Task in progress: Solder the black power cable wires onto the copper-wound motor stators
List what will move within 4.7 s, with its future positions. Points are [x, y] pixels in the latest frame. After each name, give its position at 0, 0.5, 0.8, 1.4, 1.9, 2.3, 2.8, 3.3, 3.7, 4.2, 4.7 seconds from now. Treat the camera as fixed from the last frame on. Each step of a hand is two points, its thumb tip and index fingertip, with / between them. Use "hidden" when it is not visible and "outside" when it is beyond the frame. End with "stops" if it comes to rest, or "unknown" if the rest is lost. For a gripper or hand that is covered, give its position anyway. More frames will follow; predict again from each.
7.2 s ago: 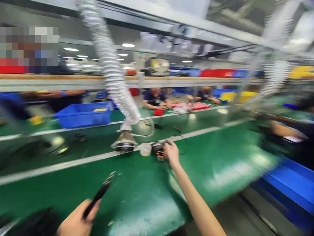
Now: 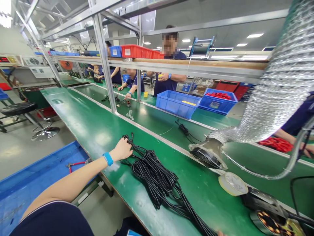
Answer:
bundle of black power cables: [153, 174] [153, 175] [154, 176] [154, 172] [143, 159] [123, 143] [124, 142] [126, 144] [129, 146] [129, 146] [125, 145]
left hand: [135, 151]/[130, 151] [124, 145]/[123, 144] [120, 149]/[119, 147] [133, 161]/[136, 151] [125, 147]/[121, 146] [104, 133]/[102, 132] [138, 156]/[137, 155] [146, 156]/[146, 156] [159, 176]/[161, 170] [161, 166]/[159, 167] [152, 158]/[149, 156]

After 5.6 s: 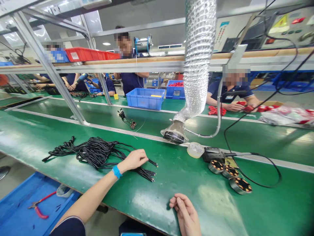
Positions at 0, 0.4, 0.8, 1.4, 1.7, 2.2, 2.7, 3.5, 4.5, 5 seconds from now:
corded soldering iron: [236, 154] [236, 154] [236, 154] [247, 158] [289, 175] outside [189, 184] [183, 180] stops
thin silver solder wire: [140, 128] [140, 128] [153, 144] [177, 152] [190, 152] [191, 151] [154, 147] [153, 144] [157, 143] [151, 140]
copper-wound motor stator: [216, 167] [216, 167] [216, 167] [216, 167] [216, 167] [207, 177] [175, 175] stops
single black power cable: hidden hidden hidden hidden hidden hidden hidden hidden [139, 151] [149, 163]
left hand: [148, 157]/[146, 160] [136, 136]/[136, 139] [155, 169]/[151, 173] [183, 176]/[182, 180] [208, 172]/[207, 174] [207, 180]/[206, 180] [170, 167]/[167, 172] [168, 168]/[166, 173] [169, 167]/[170, 174] [153, 164]/[151, 164]
right hand: [179, 198]/[175, 195] [200, 192]/[195, 190] [248, 156]/[245, 158] [243, 153]/[241, 155] [284, 168]/[282, 173] [309, 220]/[300, 208] [183, 184]/[183, 170] [173, 179]/[178, 168] [174, 178]/[177, 168] [174, 177]/[177, 167]

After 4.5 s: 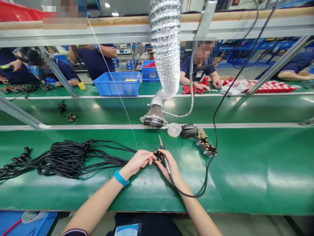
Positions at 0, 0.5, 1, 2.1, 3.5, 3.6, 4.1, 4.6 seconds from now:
corded soldering iron: [166, 161] [167, 161] [161, 157] [151, 148] [145, 152] [147, 152] [158, 156] [158, 155]
thin silver solder wire: [134, 134] [130, 131] [127, 136] [131, 131] [123, 129] [127, 128] stops
copper-wound motor stator: [158, 157] [159, 157] [152, 153] [143, 152] [140, 153] [140, 152] stops
single black power cable: [118, 146] [132, 155] [131, 161] [127, 151] [111, 155] stops
left hand: [152, 152]/[154, 159] [136, 154]/[135, 154] [136, 161]/[135, 162] [140, 148]/[141, 152] [137, 148]/[136, 152] [137, 147]/[135, 150] stops
right hand: [158, 161]/[159, 151] [158, 160]/[160, 151] [151, 155]/[153, 147] [144, 146]/[145, 140] [141, 148]/[138, 143] [142, 148]/[140, 142] [151, 150]/[147, 151] [150, 149]/[146, 150]

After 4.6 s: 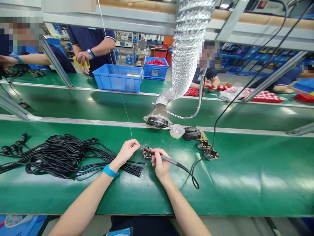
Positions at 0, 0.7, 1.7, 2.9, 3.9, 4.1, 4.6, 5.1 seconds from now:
corded soldering iron: [164, 158] [166, 158] [149, 153] [163, 160] [168, 159] [158, 156] [148, 154] [148, 155]
right hand: [157, 151]/[152, 152] [159, 151]/[153, 151] [145, 149]/[141, 142] [156, 154]/[151, 155] [159, 152]/[154, 151] [152, 151]/[149, 146] [145, 152]/[141, 144] [145, 154]/[142, 147]

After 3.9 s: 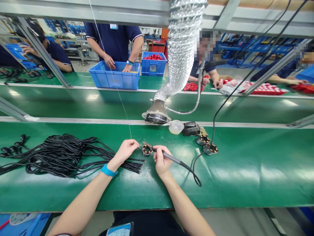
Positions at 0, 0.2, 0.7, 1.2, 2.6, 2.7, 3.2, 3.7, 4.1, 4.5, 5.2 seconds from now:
corded soldering iron: [167, 155] [157, 153] [147, 151] [147, 151] [167, 168] [168, 168] [166, 167] [167, 167] [168, 167] [156, 159] [148, 155]
copper-wound motor stator: [147, 150] [146, 150] hidden hidden [148, 150] [148, 150] [148, 150] [148, 150] [148, 150] [147, 150] [142, 139]
right hand: [158, 148]/[153, 148] [151, 148]/[148, 143] [144, 148]/[139, 141] [144, 151]/[140, 144] [159, 158]/[153, 158] [160, 158]/[154, 158] [159, 158]/[154, 158] [160, 157]/[155, 156] [161, 157]/[155, 156] [152, 154]/[149, 148] [147, 151]/[143, 143]

